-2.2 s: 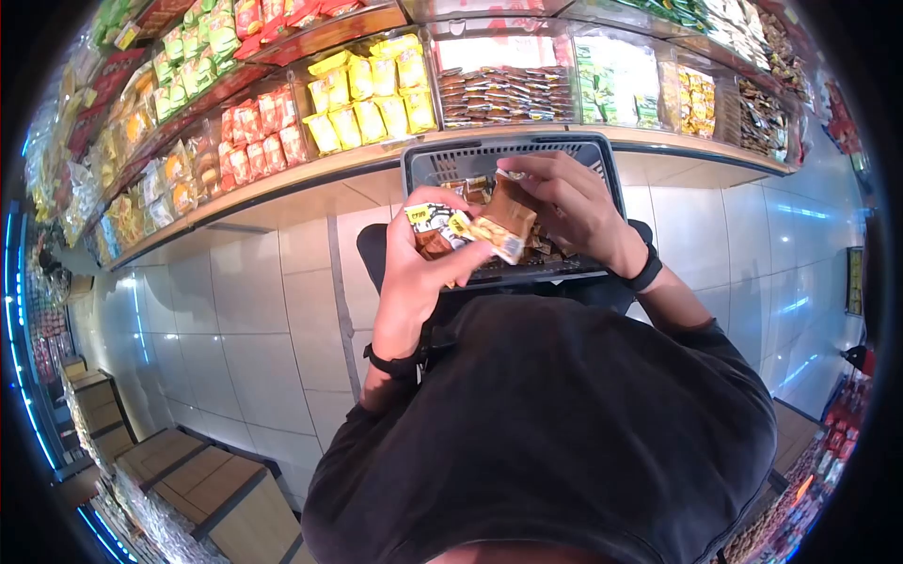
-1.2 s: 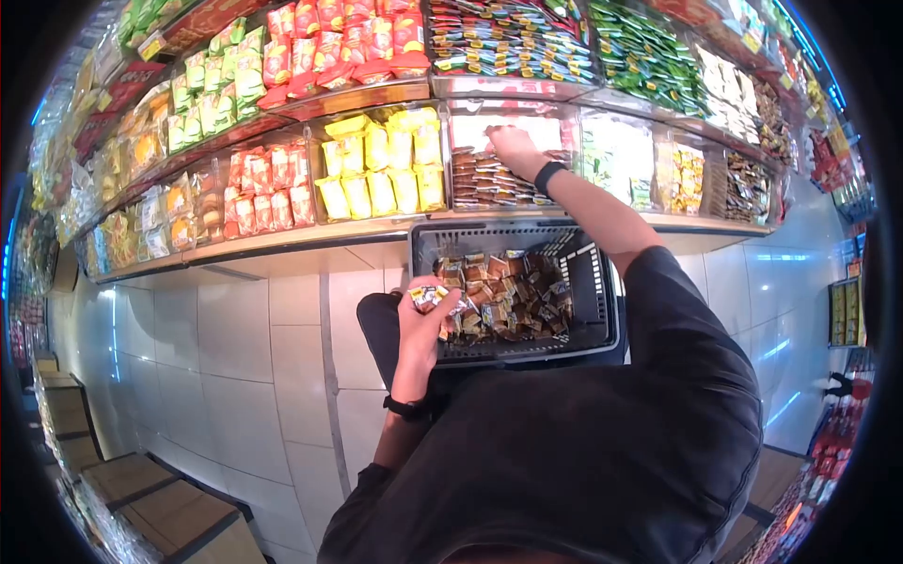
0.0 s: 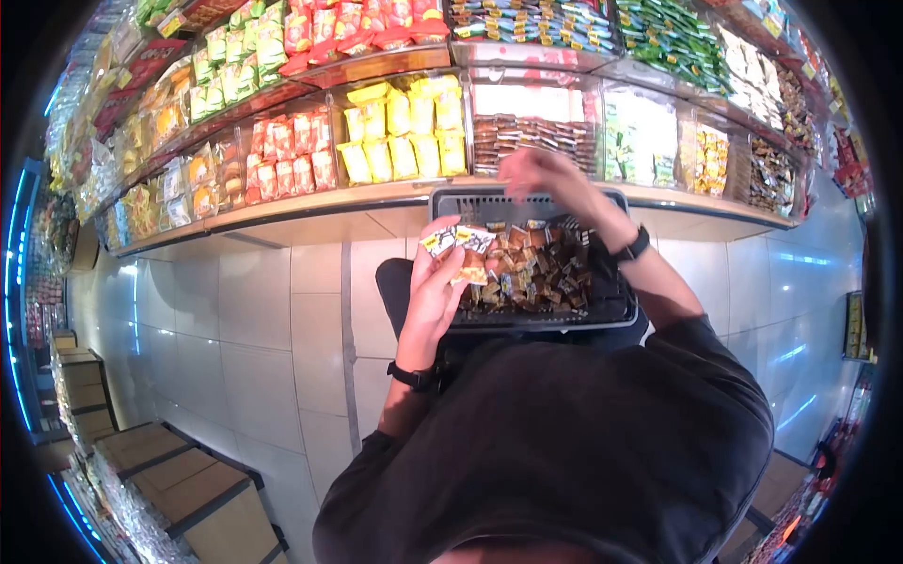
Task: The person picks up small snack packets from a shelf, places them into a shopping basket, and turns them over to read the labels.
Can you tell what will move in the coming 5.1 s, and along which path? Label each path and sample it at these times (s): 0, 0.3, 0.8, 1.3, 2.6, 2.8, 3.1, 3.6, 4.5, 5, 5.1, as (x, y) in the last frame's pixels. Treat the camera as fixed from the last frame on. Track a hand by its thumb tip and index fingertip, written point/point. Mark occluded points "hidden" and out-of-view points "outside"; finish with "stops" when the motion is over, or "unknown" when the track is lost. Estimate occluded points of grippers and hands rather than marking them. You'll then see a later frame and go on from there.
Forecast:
brown snack packet: (473, 251) (519, 252) (536, 267) (547, 296) (545, 137) (536, 101) (521, 112) hidden hidden hidden hidden
brown snack packets with white labels: (443, 248) (478, 255) (491, 277) (482, 279) (472, 252) (467, 252) (470, 253) (467, 260) (457, 278) (511, 255) (510, 255)
left hand: (459, 247)/(458, 218) (506, 256)/(493, 231) (529, 285)/(505, 264) (514, 282)/(492, 268) (481, 232)/(477, 233) (473, 228)/(472, 232) (472, 231)/(476, 234) (447, 232)/(482, 229) (442, 248)/(468, 246) (485, 224)/(520, 236) (490, 221)/(527, 233)
right hand: (517, 168)/(505, 165) (515, 263)/(516, 259) (535, 278)/(535, 272) (574, 301)/(573, 288) (554, 145)/(557, 142) (541, 105)/(544, 98) (528, 114)/(523, 110) (534, 196)/(533, 182) (511, 268)/(504, 261) (529, 245)/(522, 218) (529, 248)/(522, 222)

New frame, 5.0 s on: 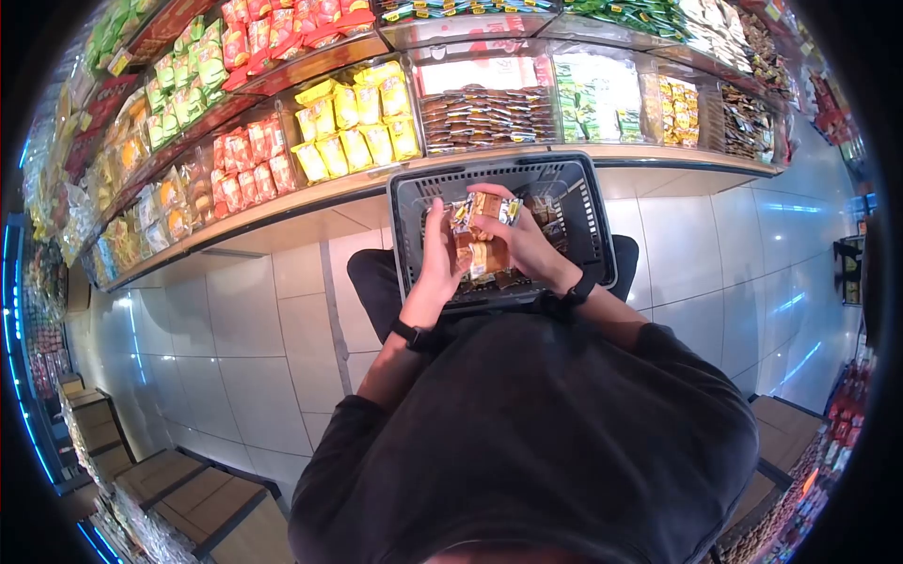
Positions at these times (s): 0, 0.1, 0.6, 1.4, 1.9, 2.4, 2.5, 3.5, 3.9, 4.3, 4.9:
brown snack packets with white labels: (466, 230) (466, 231) (480, 240) (458, 235) (490, 255) (488, 227) (481, 207) (459, 192) (483, 228) (468, 221) (453, 204)
brown snack packet: (492, 210) (492, 211) (495, 223) (505, 231) (543, 237) (520, 193) (517, 133) hidden hidden hidden hidden
brown snack packet: hidden hidden hidden hidden hidden hidden hidden hidden (508, 201) (506, 227) (513, 212)
left hand: (434, 202)/(474, 210) (438, 199)/(482, 206) (469, 209)/(489, 213) (471, 221)/(491, 216) (530, 260)/(527, 237) (478, 189)/(497, 190) (472, 178)/(488, 182) (468, 174)/(478, 179) (470, 184)/(503, 202) (505, 221)/(499, 207) (491, 196)/(481, 188)
right hand: (478, 217)/(470, 191) (478, 220)/(469, 195) (483, 223)/(476, 202) (537, 246)/(539, 238) (566, 219)/(588, 226) (548, 186)/(560, 175) (537, 135)/(544, 129) (495, 115)/(492, 119) (525, 217)/(526, 202) (531, 246)/(534, 225) (540, 216)/(513, 231)

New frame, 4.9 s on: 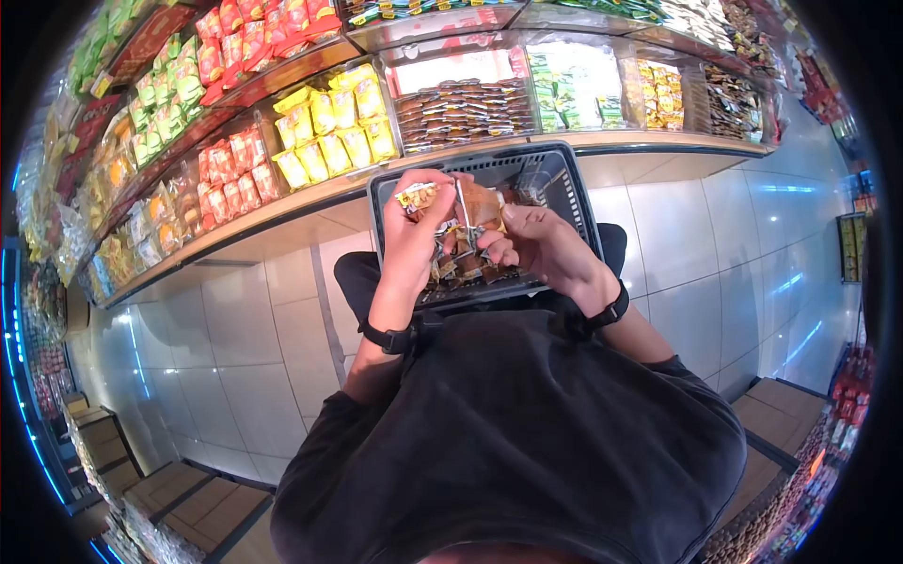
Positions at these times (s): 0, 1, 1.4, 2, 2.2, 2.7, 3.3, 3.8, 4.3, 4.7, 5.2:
brown snack packets with white labels: (419, 202) (437, 225) (436, 251) (442, 231) (439, 228) (417, 204) (412, 194) (414, 193) (431, 227) (406, 218) (427, 230)
brown snack packet: (481, 206) (497, 220) (503, 228) (494, 219) (491, 215) (460, 176) (488, 69) (486, 63) hidden hidden hidden
brown snack packet: hidden hidden hidden hidden hidden hidden hidden hidden (462, 214) (474, 198) (470, 213)
left hand: (457, 192)/(447, 184) (464, 223)/(466, 213) (491, 264)/(461, 232) (478, 237)/(465, 221) (468, 234)/(460, 216) (433, 199)/(436, 187) (419, 194)/(433, 185) (412, 187)/(429, 169) (430, 197)/(449, 202) (442, 210)/(431, 195) (474, 233)/(452, 206)
right hand: (510, 208)/(483, 225) (519, 203)/(512, 195) (503, 201)/(511, 192) (523, 220)/(512, 200) (519, 221)/(509, 208) (469, 168)/(471, 163) (495, 75)/(486, 69) (488, 75)/(483, 70) (484, 210)/(491, 204) (497, 210)/(509, 217) (478, 241)/(494, 238)

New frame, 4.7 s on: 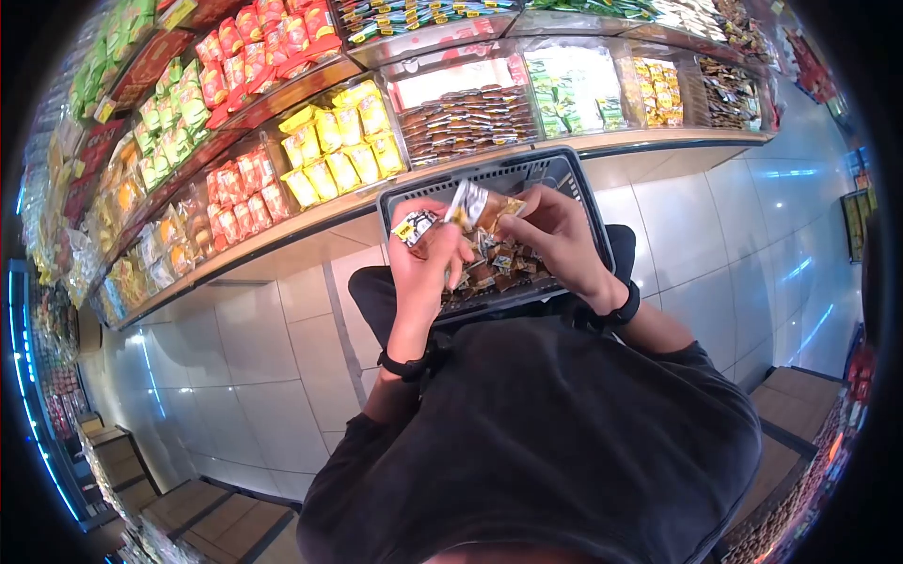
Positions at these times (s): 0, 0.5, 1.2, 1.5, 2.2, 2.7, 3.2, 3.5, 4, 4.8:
brown snack packets with white labels: (419, 233) (440, 243) (439, 251) (437, 251) (436, 284) (419, 218) (412, 224) (422, 227) (441, 236) (423, 254)
brown snack packet: (484, 210) (482, 224) (495, 240) (505, 243) (495, 253) (504, 105) (499, 75) (499, 74) hidden hidden
left hand: (454, 224)/(442, 210) (486, 244)/(463, 219) (494, 266)/(474, 214) (486, 268)/(466, 211) (499, 292)/(462, 228) (431, 202)/(438, 187) (425, 211)/(430, 196) (430, 210)/(438, 198) (414, 207)/(445, 199) (433, 241)/(441, 226)
right hand: (507, 221)/(519, 226) (491, 251)/(506, 248) (527, 255)/(526, 246) (537, 242)/(544, 235) (521, 224)/(517, 217) (514, 111)/(504, 96) (508, 80)/(505, 80) (511, 86)/(505, 80) (464, 192)/(463, 193) (507, 270)/(490, 256)

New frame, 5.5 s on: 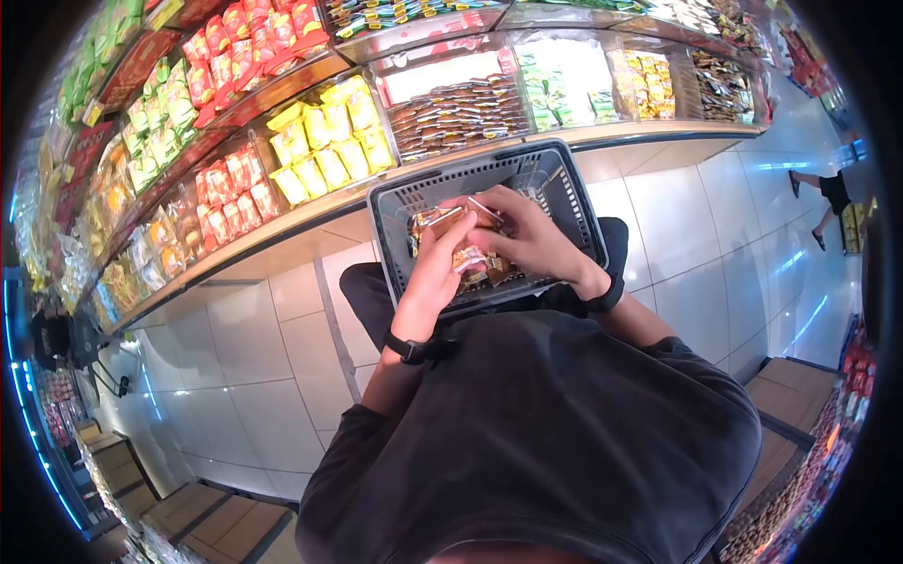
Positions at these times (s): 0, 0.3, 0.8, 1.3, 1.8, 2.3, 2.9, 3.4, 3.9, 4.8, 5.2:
brown snack packets with white labels: (449, 233) (439, 234) (404, 216) (401, 216) (418, 222) (441, 267) (427, 306) (394, 247) (394, 237) (377, 245) (383, 238)
brown snack packet: (483, 217) (480, 211) (470, 230) (468, 241) (475, 253) (490, 212) (481, 232) (502, 222) (453, 213) (398, 94) hidden
left hand: (469, 215)/(470, 202) (461, 217)/(463, 206) (447, 203)/(433, 194) (451, 209)/(433, 194) (468, 217)/(452, 199) (491, 256)/(464, 235) (487, 280)/(449, 273) (444, 242)/(416, 217) (445, 230)/(415, 209) (409, 232)/(392, 223) (374, 228)/(395, 213)
right hand: (475, 234)/(470, 214) (494, 208)/(491, 209) (490, 239)/(497, 248) (489, 257)/(493, 266) (479, 280)/(479, 252) (509, 186)/(504, 191) (497, 199)/(495, 206) (519, 199)/(514, 196) (474, 190)/(455, 173) (403, 101)/(398, 98) (395, 99)/(395, 94)

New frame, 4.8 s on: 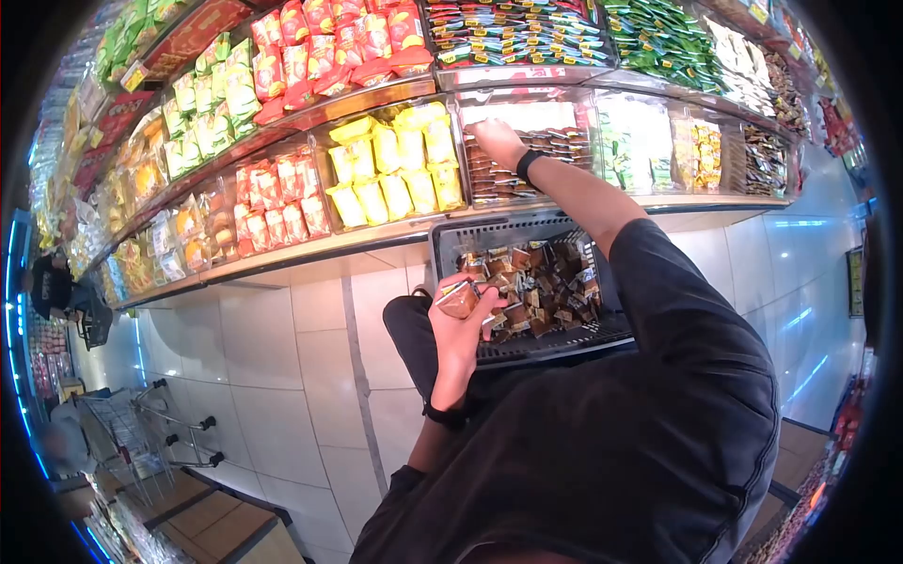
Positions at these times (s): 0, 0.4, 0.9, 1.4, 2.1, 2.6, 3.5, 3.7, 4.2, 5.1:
brown snack packets with white labels: (457, 299) (471, 296) (523, 312) (519, 313) (534, 345) (505, 315) (494, 305) (492, 300) (479, 295) (481, 314)
brown snack packet: hidden hidden (538, 297) (555, 304) (574, 323) (564, 306) (549, 171) (517, 122) (493, 128) hidden
left hand: (494, 292)/(474, 277) (466, 286)/(485, 271) (520, 289)/(529, 278) (522, 303)/(532, 286) (575, 356)/(548, 314) (522, 320)/(510, 289) (494, 295)/(504, 281) (491, 290)/(499, 277) (477, 286)/(486, 275) (477, 302)/(490, 291)
right hand: (480, 139)/(474, 134) (478, 138)/(476, 132) (539, 319)/(541, 282) (579, 293)/(578, 293) (590, 301)/(584, 303) (599, 318)/(592, 308) (546, 169)/(556, 169) (520, 125)/(521, 116) (504, 137)/(493, 129) (534, 292)/(518, 262)

